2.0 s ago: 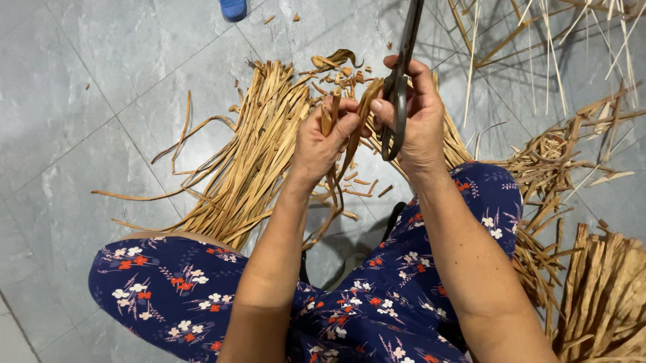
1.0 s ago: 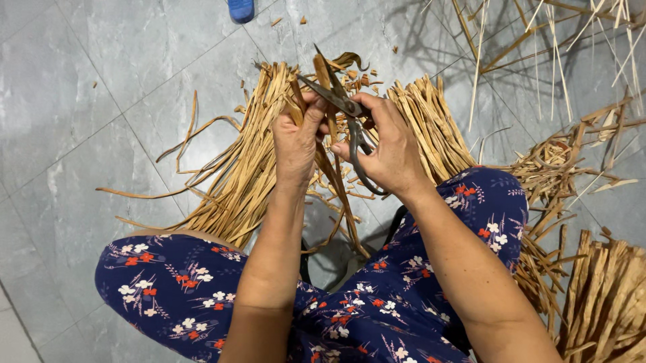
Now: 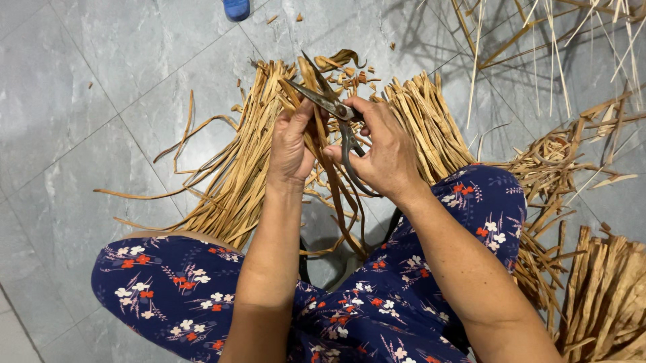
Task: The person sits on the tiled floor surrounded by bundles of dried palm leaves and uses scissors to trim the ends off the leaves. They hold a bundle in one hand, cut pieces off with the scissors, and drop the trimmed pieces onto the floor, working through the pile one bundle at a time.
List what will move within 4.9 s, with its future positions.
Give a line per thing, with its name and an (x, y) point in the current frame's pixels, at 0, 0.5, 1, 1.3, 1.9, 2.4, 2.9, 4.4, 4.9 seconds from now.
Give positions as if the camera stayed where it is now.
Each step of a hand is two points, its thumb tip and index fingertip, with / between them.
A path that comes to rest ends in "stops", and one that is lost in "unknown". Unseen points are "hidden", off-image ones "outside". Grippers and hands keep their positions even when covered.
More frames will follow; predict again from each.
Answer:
black metal scissors: (344, 116) (345, 116) (346, 117) (354, 118) (388, 110) (372, 109) (362, 106) (336, 122) (325, 123)
small bunch of dried palm leaves: (317, 139) (323, 139) (323, 142) (322, 142) (120, 132) hidden hidden hidden hidden
small bunch of dried palm leaves: hidden hidden hidden hidden hidden hidden (288, 126) (290, 146) (293, 146)
left hand: (307, 103)/(315, 99) (317, 102)/(321, 90) (318, 106)/(323, 96) (319, 104)/(323, 94) (143, 56)/(133, 63) (287, 126)/(277, 126) (299, 122)/(289, 117) (301, 109)/(300, 101) (303, 107)/(301, 103)
right hand: (325, 151)/(348, 98) (324, 153)/(348, 102) (322, 146)/(341, 104) (333, 136)/(346, 110) (361, 123)/(376, 100) (349, 127)/(363, 104) (344, 128)/(363, 104) (317, 155)/(335, 108) (302, 150)/(318, 115)

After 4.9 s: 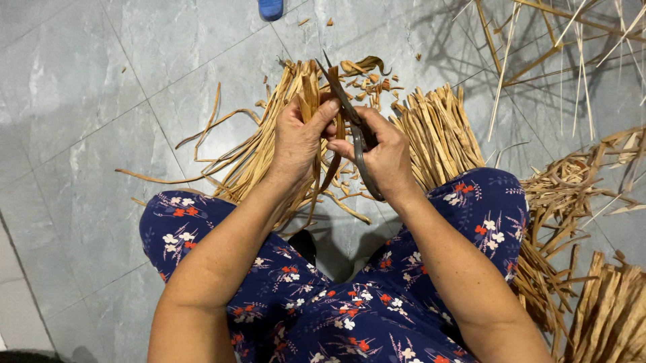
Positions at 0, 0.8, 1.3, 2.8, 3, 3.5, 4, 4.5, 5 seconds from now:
black metal scissors: (353, 121) (387, 117) (421, 108) (376, 123) (404, 107) (409, 100) (417, 95) (441, 100) (400, 128)
small bunch of dried palm leaves: (319, 141) (275, 113) (194, 122) hidden hidden hidden hidden hidden hidden
small bunch of dried palm leaves: hidden hidden hidden (307, 100) (297, 112) (330, 146) (340, 149) (307, 136) (288, 134)
left hand: (333, 104)/(331, 100) (260, 72)/(270, 77) (251, 68)/(239, 71) (323, 96)/(319, 94) (314, 109)/(311, 106) (343, 152)/(334, 146) (347, 153)/(339, 146) (318, 141)/(315, 137) (300, 135)/(298, 131)
right hand: (329, 145)/(347, 113) (360, 117)/(368, 109) (397, 102)/(400, 97) (362, 144)/(380, 115) (382, 115)/(398, 94) (371, 122)/(403, 91) (385, 108)/(413, 92) (410, 114)/(421, 101) (380, 152)/(388, 133)

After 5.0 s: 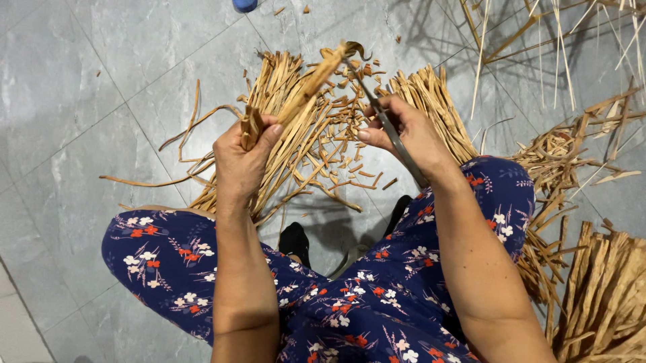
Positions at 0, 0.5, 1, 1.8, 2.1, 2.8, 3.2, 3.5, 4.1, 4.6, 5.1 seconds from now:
black metal scissors: (380, 111) (367, 128) (371, 110) (334, 122) (332, 123) (399, 104) (440, 79) (427, 82) (416, 77) (366, 103) (352, 108)
small bunch of dried palm leaves: (266, 125) (285, 129) (277, 130) (300, 139) (301, 140) (272, 133) (289, 89) hidden hidden hidden hidden
small bunch of dried palm leaves: hidden hidden hidden hidden hidden hidden hidden (317, 118) (322, 114) (322, 119) (321, 138)
left hand: (279, 126)/(276, 122) (308, 133)/(294, 113) (297, 120)/(295, 107) (314, 124)/(315, 116) (317, 123)/(316, 122) (272, 88)/(279, 93) (311, 96)/(301, 96) (324, 129)/(317, 128) (333, 113)/(328, 111) (328, 79)/(336, 88) (329, 97)/(336, 97)
right hand: (361, 138)/(368, 117) (344, 145)/(355, 137) (345, 130)/(361, 106) (311, 155)/(341, 105) (308, 154)/(335, 114) (371, 99)/(382, 89) (414, 85)/(421, 74) (400, 89)/(412, 76) (391, 89)/(404, 72) (344, 131)/(371, 90) (330, 140)/(357, 94)

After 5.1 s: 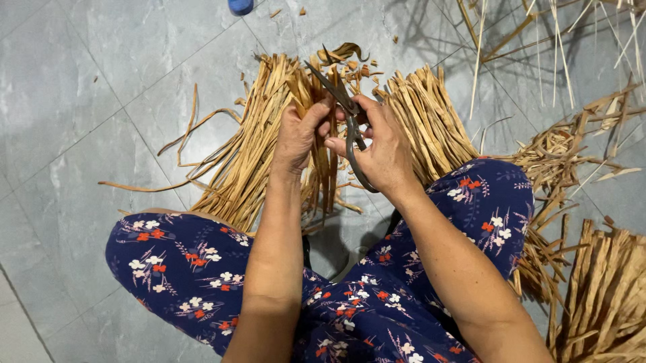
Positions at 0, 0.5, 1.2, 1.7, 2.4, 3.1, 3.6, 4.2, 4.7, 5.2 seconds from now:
black metal scissors: (350, 111) (349, 117) (421, 89) (405, 85) (379, 106) (360, 120) (387, 96) (387, 96) (391, 93) (367, 111)
small bunch of dried palm leaves: (319, 141) (321, 142) (282, 97) hidden hidden hidden hidden hidden hidden hidden
bundle of dried palm leaves: hidden hidden hidden (319, 118) (310, 111) (293, 119) (307, 118) (320, 129) (316, 135) (303, 132)
left hand: (327, 100)/(334, 99) (327, 100)/(334, 99) (295, 59)/(283, 66) (318, 130)/(313, 129) (329, 89)/(322, 87) (317, 99)/(312, 92) (321, 100)/(314, 101) (333, 134)/(311, 130) (329, 112)/(322, 106) (319, 112)/(319, 107)
right hand: (329, 144)/(355, 97) (326, 139)/(343, 104) (400, 90)/(402, 80) (387, 90)/(391, 81) (358, 126)/(382, 101) (340, 132)/(353, 121) (364, 107)/(376, 93) (367, 108)/(379, 95) (369, 108)/(389, 90) (346, 129)/(369, 116)

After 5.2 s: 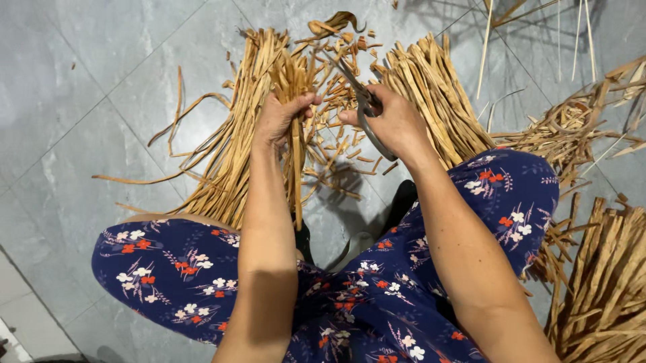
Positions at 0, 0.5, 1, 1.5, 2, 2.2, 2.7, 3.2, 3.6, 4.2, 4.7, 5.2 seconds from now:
black metal scissors: (362, 96) (357, 105) (349, 103) (355, 103) (347, 115) (345, 113) (349, 112) (351, 120) (370, 103) (390, 92) (390, 90) (399, 95)
bundle of dried palm leaves: (295, 119) (282, 125) (286, 127) (284, 128) (290, 126) (288, 126) (289, 127) (289, 122) (282, 101) hidden hidden hidden
bundle of dried palm leaves: hidden hidden hidden hidden hidden hidden hidden hidden hidden (302, 128) (319, 135) (328, 144)
left hand: (311, 96)/(311, 90) (298, 103)/(296, 97) (308, 112)/(304, 105) (305, 110)/(301, 101) (312, 113)/(307, 106) (309, 110)/(307, 105) (311, 113)/(309, 105) (306, 111)/(304, 105) (294, 106)/(279, 105) (309, 136)/(287, 126) (327, 132)/(323, 127) (332, 144)/(327, 144)
right hand: (340, 117)/(366, 100) (337, 121)/(350, 109) (327, 129)/(351, 102) (334, 126)/(363, 113) (325, 132)/(349, 127) (326, 134)/(348, 126) (325, 125)/(347, 120) (326, 135)/(352, 124) (342, 112)/(363, 102) (364, 104)/(382, 92) (363, 102)/(380, 89) (372, 108)/(390, 93)

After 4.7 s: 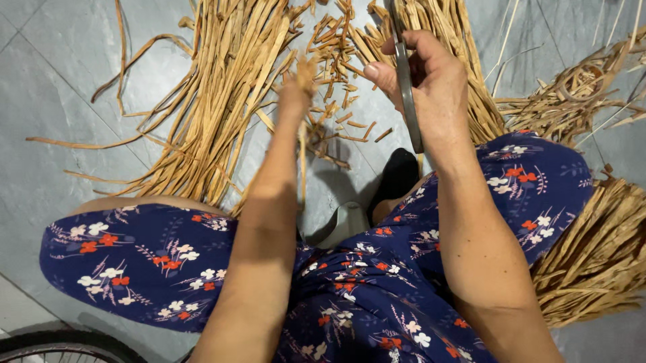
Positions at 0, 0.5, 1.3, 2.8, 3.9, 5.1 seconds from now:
black metal scissors: (402, 56) (413, 65) (424, 38) (479, 39) hidden (384, 93)
bundle of dried palm leaves: (303, 91) (313, 102) (270, 95) (316, 103) (92, 66) (270, 111)
left hand: (312, 87)/(307, 81) (318, 102)/(312, 102) (315, 64)/(308, 56) (353, 121)/(356, 100) (112, 49)/(112, 17) (308, 118)/(307, 90)
right hand: (368, 71)/(388, 52) (378, 81)/(400, 60) (389, 45)/(412, 12) (420, 76)/(443, 28) unknown

